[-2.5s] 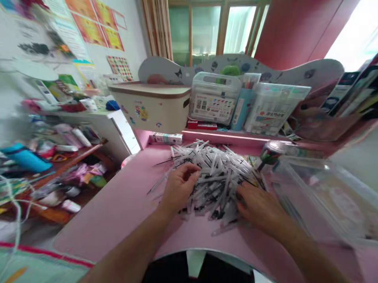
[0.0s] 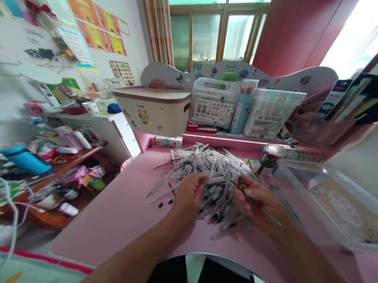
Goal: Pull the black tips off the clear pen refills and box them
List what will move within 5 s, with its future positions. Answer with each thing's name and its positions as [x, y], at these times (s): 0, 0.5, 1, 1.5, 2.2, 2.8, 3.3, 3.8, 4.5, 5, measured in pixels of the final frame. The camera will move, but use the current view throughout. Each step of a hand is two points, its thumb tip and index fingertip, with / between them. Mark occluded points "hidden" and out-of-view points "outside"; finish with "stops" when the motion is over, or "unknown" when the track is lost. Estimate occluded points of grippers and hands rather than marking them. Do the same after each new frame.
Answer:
thin black ink refill: [254, 200] [258, 199] [239, 180] hidden hidden hidden hidden hidden hidden hidden
left hand: [202, 185]/[208, 181] [200, 184]/[208, 181] [205, 187]/[214, 184] [207, 188]/[212, 186] [207, 188]/[210, 184] [208, 189]/[213, 185] [209, 191]/[214, 188] [209, 191]/[214, 187] [204, 186]/[208, 182] [205, 187]/[209, 183]
right hand: [244, 191]/[237, 185] [246, 192]/[239, 186] [246, 189]/[237, 180] [233, 186]/[227, 182] [229, 198]/[227, 198] [229, 199]/[228, 199] [229, 195]/[226, 198] [230, 194]/[229, 199] [207, 200]/[204, 199] [205, 201]/[205, 199]

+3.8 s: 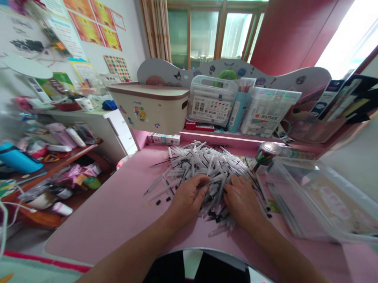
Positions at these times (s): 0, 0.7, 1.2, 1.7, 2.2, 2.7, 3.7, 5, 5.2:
clear pen barrel: [210, 181] [205, 177] [206, 177] [206, 178] [212, 179] [213, 181] [215, 182] [215, 184] [193, 174]
left hand: [207, 188]/[211, 184] [202, 183]/[206, 179] [203, 183]/[207, 180] [201, 182]/[205, 177] [204, 185]/[212, 179] [205, 187]/[213, 183] [204, 188]/[214, 184] [204, 188]/[214, 184] [196, 178]/[198, 177]
right hand: [227, 191]/[226, 195] [204, 197]/[201, 195] [203, 197]/[202, 196] [205, 197]/[200, 197] [229, 177]/[227, 174] [231, 179]/[228, 176] [230, 183]/[227, 181] [232, 178]/[233, 191] [222, 187]/[221, 186]

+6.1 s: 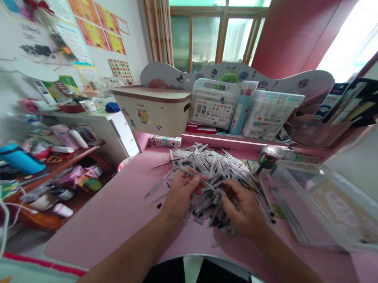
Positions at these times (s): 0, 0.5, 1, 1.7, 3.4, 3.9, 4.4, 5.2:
clear pen barrel: [198, 178] [204, 181] [204, 182] [205, 185] hidden [292, 215] hidden hidden
left hand: [202, 176]/[195, 174] [206, 180]/[197, 178] [205, 180]/[204, 180] [209, 184]/[208, 184] [202, 180]/[203, 175] [194, 173]/[196, 170] [190, 170]/[192, 168] [189, 181]/[193, 184]
right hand: [223, 197]/[217, 190] [224, 190]/[225, 188] stops

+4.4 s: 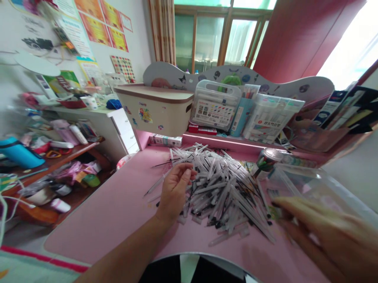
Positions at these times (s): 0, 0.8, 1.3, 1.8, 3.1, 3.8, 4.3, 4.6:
thin black ink refill: hidden hidden hidden [245, 186] [239, 181] [247, 175] stops
left hand: [191, 170]/[192, 168] [189, 181]/[192, 184] [192, 189]/[194, 187] [192, 188]/[193, 183] [204, 194]/[206, 191] [196, 177]/[200, 177] [195, 175]/[199, 173] [193, 175]/[197, 173]

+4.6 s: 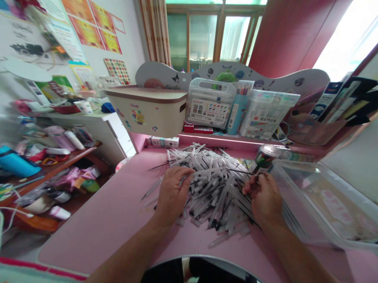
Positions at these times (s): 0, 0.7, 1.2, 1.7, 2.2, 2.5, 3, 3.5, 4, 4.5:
clear pen barrel: [196, 175] [209, 182] [213, 186] [214, 184] [212, 182] [200, 174] [201, 174] [204, 175] [212, 179] [211, 178]
thin black ink refill: [244, 173] [234, 179] hidden hidden hidden hidden hidden hidden hidden hidden
left hand: [190, 176]/[194, 173] [197, 183]/[202, 183] [202, 188]/[206, 188] [202, 183]/[203, 190] [203, 183]/[202, 185] [196, 175]/[195, 177] [197, 176]/[197, 178] [196, 176]/[197, 179] [199, 179]/[199, 182] [199, 179]/[199, 183]
right hand: [257, 173]/[257, 177] [248, 176]/[246, 181] [237, 185]/[225, 180] [239, 186]/[230, 181] [243, 180]/[233, 181] [216, 197]/[214, 195] [213, 198]/[208, 197] [224, 188]/[222, 186] [235, 178]/[234, 177] [235, 179]/[234, 177]

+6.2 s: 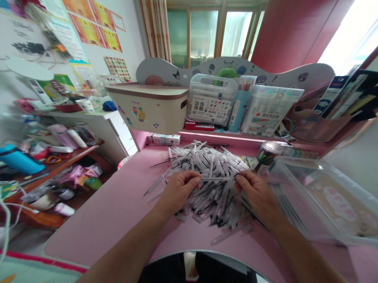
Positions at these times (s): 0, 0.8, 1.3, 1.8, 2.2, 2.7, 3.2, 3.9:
clear pen barrel: [215, 178] [214, 178] [215, 180] [217, 181] [211, 179] [194, 178] [197, 185] [208, 183]
left hand: [201, 179]/[203, 181] [200, 179]/[202, 180] [201, 180]/[203, 181] [203, 183]/[205, 181] [204, 180]/[200, 178] [196, 168]/[195, 174] [203, 175]/[199, 178] [207, 183]/[211, 184]
right hand: [236, 175]/[238, 187] [236, 177]/[234, 179] [237, 177]/[235, 185] [237, 176]/[241, 190] [232, 179]/[234, 194] [217, 197]/[211, 192] [213, 196]/[208, 197] [226, 183]/[219, 180]

